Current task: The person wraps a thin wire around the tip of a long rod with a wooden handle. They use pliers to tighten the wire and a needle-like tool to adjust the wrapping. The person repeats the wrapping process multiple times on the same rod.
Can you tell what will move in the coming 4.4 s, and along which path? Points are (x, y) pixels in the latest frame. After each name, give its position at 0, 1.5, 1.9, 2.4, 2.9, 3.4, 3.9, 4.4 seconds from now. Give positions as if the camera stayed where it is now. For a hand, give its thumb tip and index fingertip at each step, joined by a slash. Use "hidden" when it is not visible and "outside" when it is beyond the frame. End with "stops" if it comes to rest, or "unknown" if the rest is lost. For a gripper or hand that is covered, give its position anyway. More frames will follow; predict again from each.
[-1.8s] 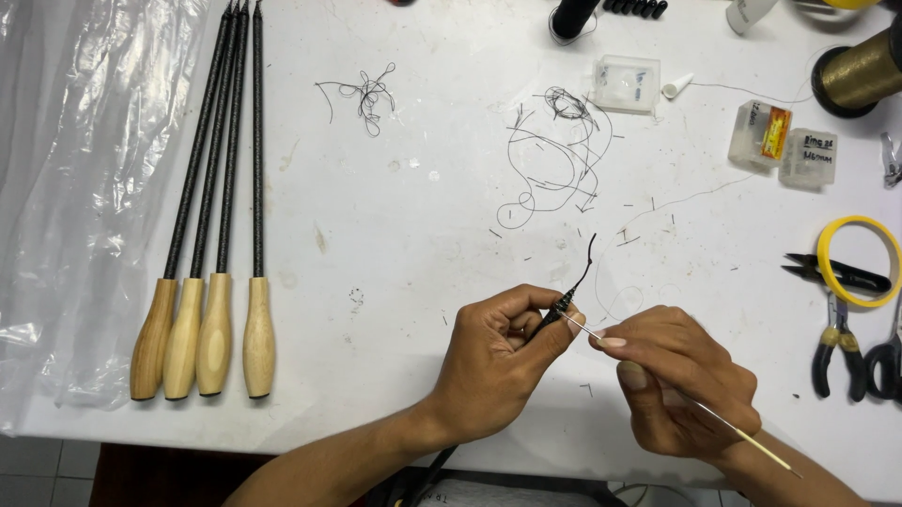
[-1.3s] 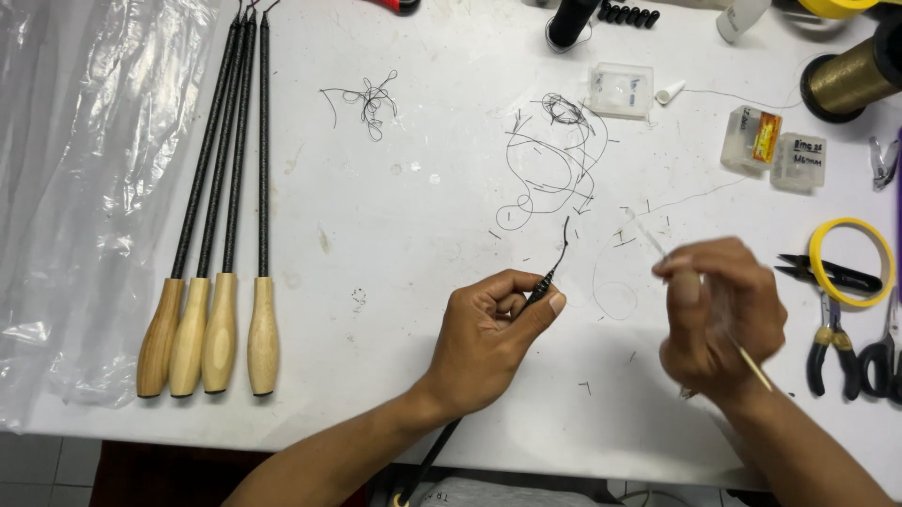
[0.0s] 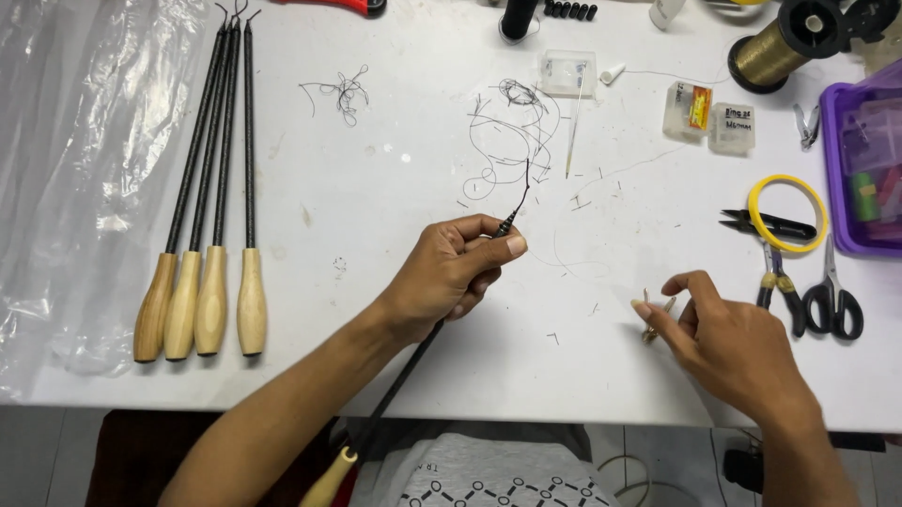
black rod with wooden handle: (409, 369) (401, 312) (325, 314) (350, 321) (369, 346) (380, 359) (390, 362) (391, 366)
gold metal nail clipper: (654, 318) (772, 257) (753, 257) (764, 304) (719, 316) (714, 316) stops
left hand: (523, 243)/(504, 252) (636, 304)/(617, 311) (607, 292)/(554, 291) (634, 285)/(601, 296) (577, 288)/(601, 301) (586, 290)/(608, 306) (603, 292)/(618, 305) (652, 292)/(621, 303)
right hand: (644, 316)/(671, 299) (747, 279)/(776, 259) (788, 270)/(761, 258) (766, 322)/(844, 296) (698, 341)/(802, 324) (690, 341)/(795, 324) (686, 348)/(791, 332) (678, 344)/(788, 339)

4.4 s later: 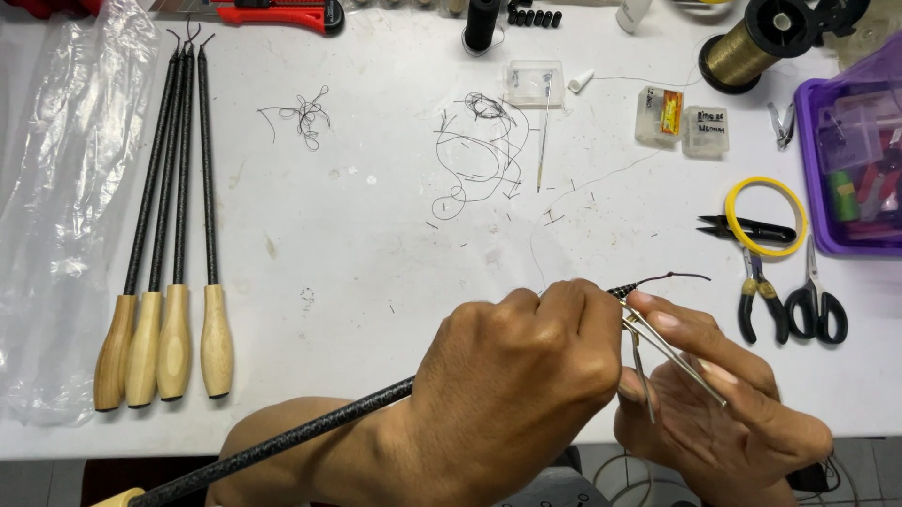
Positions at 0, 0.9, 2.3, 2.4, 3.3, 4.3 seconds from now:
black rod with wooden handle: (327, 422) (325, 420) (415, 328) (404, 335) (450, 378) (468, 373)
gold metal nail clipper: (662, 356) (667, 360) (730, 258) (725, 243) (642, 247) (640, 287)
left hand: (602, 327)/(569, 341) (549, 324)/(567, 345) (572, 247)/(541, 235) (540, 256)/(515, 249) (560, 295)/(542, 287) (564, 294)/(567, 292)
right hand: (627, 385)/(731, 387) (639, 373)/(731, 389) (739, 265)/(708, 256) (690, 262)/(688, 243) (656, 243)/(632, 277) (636, 317)/(705, 287)

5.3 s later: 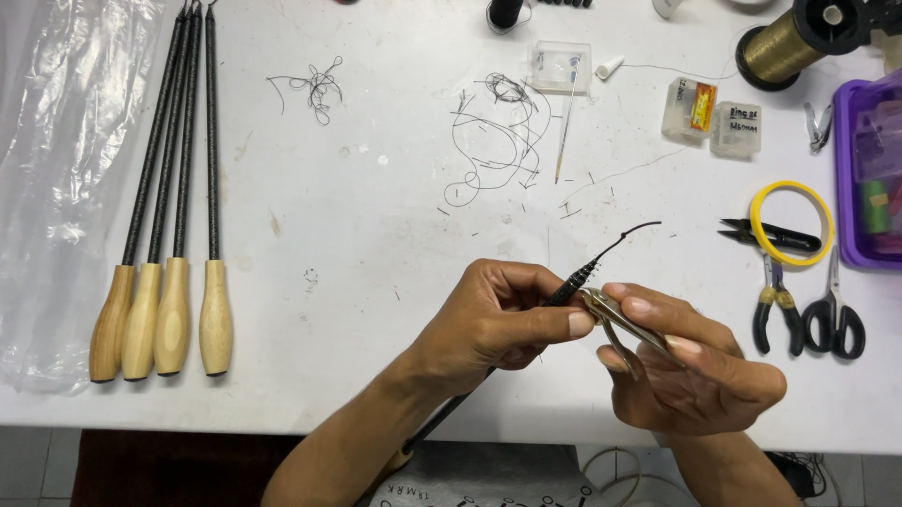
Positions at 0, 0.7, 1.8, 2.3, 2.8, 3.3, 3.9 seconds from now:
black rod with wooden handle: (479, 380) (479, 379) (430, 385) (432, 382) (388, 415) (332, 444) (310, 452)
gold metal nail clipper: (624, 327) (619, 323) hidden (614, 381) (614, 381) (614, 381) hidden
left hand: (586, 323)/(581, 322) (587, 324)/(573, 326) (533, 266)/(535, 261) (513, 259)/(509, 258) (536, 318)/(534, 315) (512, 417)/(531, 390) (522, 439)/(530, 414)
right hand: (610, 361)/(690, 343) (614, 352)/(682, 342) (560, 284)/(495, 245) (653, 222)/(645, 224) (693, 250)/(688, 224) (551, 398)/(545, 357) (579, 393)/(564, 385)

